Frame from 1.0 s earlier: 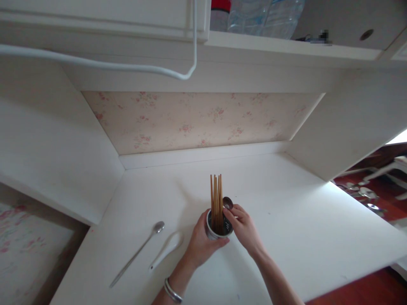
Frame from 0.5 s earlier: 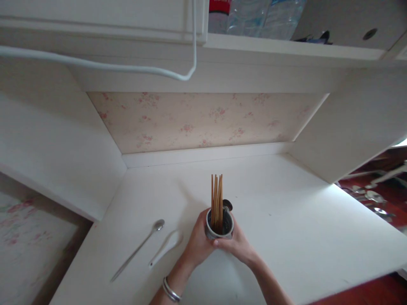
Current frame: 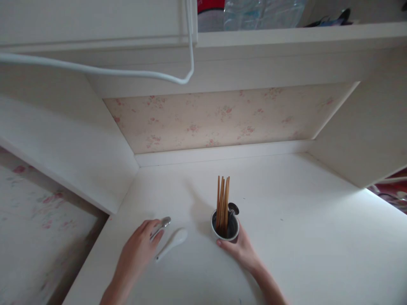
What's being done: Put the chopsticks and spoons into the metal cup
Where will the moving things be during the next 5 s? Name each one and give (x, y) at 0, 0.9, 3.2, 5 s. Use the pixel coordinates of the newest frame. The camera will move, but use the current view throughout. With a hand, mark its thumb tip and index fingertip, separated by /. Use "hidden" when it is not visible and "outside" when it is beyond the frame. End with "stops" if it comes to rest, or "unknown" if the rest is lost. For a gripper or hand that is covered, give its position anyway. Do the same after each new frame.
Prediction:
long-handled metal spoon: (151, 236) (181, 195) (216, 208) (216, 208)
white ceramic soup spoon: (173, 242) (173, 242) (201, 204) (228, 227)
left hand: (163, 232)/(163, 225) (180, 194)/(179, 194) (202, 201)/(201, 198) (210, 221)/(209, 220)

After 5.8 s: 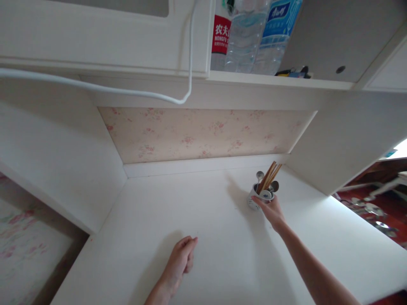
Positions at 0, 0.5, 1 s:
metal cup: (248, 211) (259, 199) (259, 198)
long-handled metal spoon: (246, 192) (259, 182) (259, 182)
white ceramic soup spoon: (253, 208) (265, 195) (265, 195)
dark round metal spoon: (258, 198) (272, 188) (273, 188)
bunch of wooden chopsticks: (255, 188) (268, 178) (268, 178)

